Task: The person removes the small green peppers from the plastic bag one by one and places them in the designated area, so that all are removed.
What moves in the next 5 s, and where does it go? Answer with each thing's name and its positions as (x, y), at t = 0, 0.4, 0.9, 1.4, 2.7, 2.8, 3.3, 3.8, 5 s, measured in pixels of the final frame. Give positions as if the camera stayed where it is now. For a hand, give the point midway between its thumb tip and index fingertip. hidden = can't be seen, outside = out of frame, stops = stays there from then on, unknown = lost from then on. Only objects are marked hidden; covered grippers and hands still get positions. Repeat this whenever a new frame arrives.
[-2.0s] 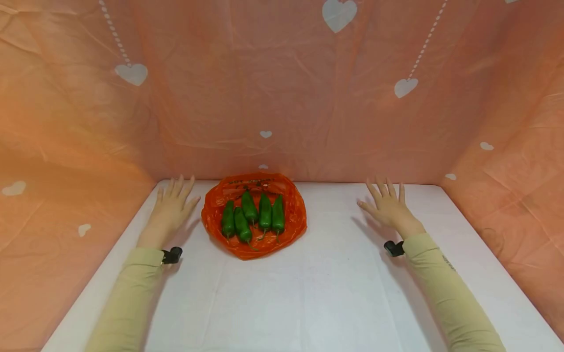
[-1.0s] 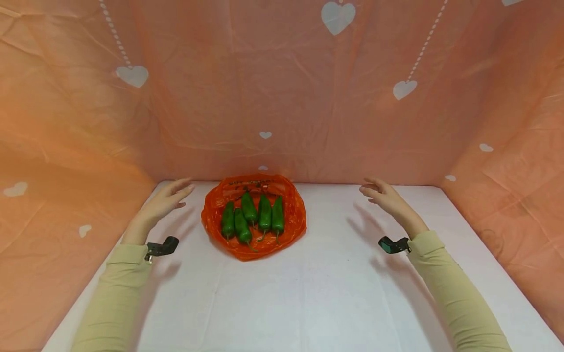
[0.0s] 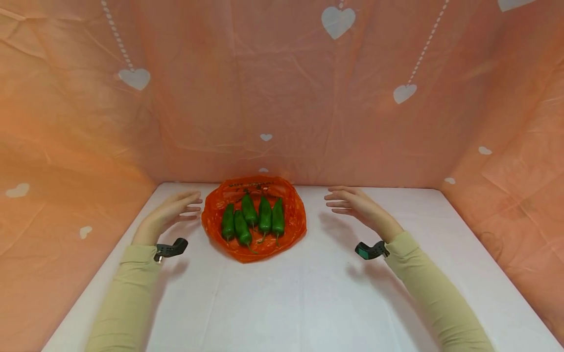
left hand: (196, 194) (201, 199) (200, 201) (202, 206) stops
right hand: (328, 192) (306, 198) (293, 199) (285, 206) (279, 209) (278, 209) (274, 211) stops

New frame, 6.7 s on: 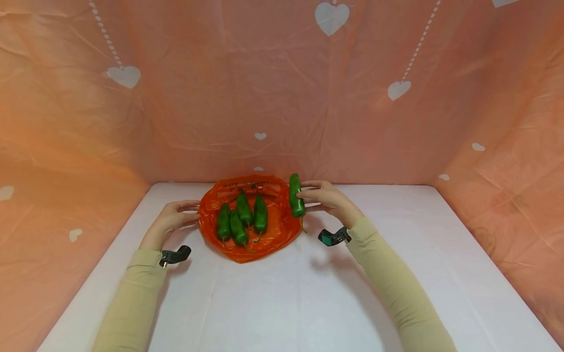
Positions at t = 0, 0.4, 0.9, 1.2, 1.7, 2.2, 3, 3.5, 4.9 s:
small green pepper: (296, 196) (311, 196) (323, 203) (326, 205) (326, 209) (322, 211) stops
right hand: (294, 191) (310, 191) (322, 199) (325, 201) (325, 207) (321, 208) (321, 212) (322, 213) (324, 189)

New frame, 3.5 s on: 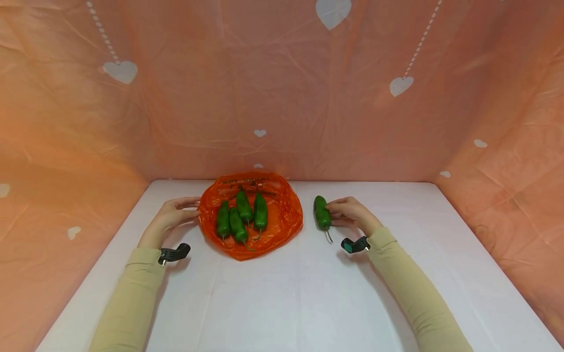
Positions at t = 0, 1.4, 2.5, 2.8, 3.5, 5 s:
right hand: (322, 210) (324, 186) (291, 184) (283, 189) (269, 202) (262, 207)

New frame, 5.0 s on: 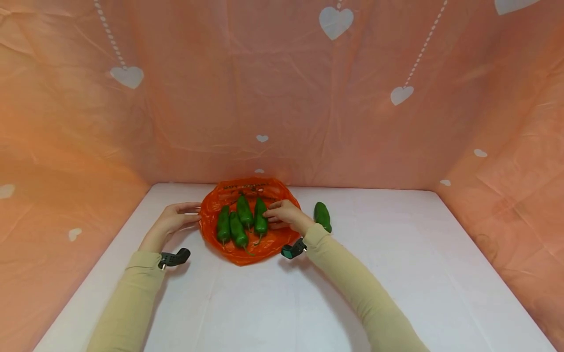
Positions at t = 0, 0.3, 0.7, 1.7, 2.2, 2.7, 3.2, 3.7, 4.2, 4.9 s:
small green pepper: (260, 217) (260, 217) (260, 218) (261, 218) (261, 217) (262, 214) (265, 210) (269, 207) (286, 208) (312, 207)
right hand: (262, 211) (260, 212) (258, 212) (259, 212) (259, 212) (259, 208) (262, 204) (266, 201) (283, 202) (311, 204)

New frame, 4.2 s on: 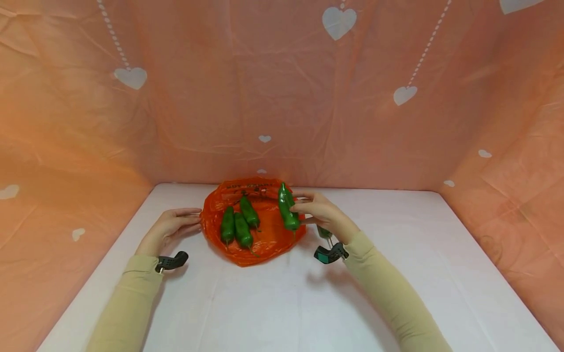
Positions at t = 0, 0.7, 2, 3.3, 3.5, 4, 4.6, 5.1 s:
small green pepper: (288, 208) (314, 208) (346, 214) (346, 220) stops
right hand: (285, 203) (313, 205) (345, 211) (345, 216) stops

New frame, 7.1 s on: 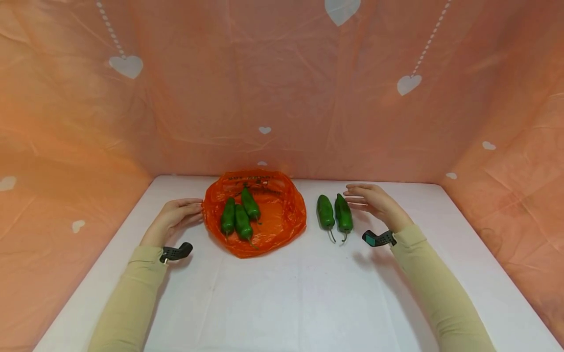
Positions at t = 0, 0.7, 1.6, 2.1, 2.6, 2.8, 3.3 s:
right hand: (345, 189) (313, 176) (284, 183) (273, 188) (265, 195) (262, 197) (254, 203)

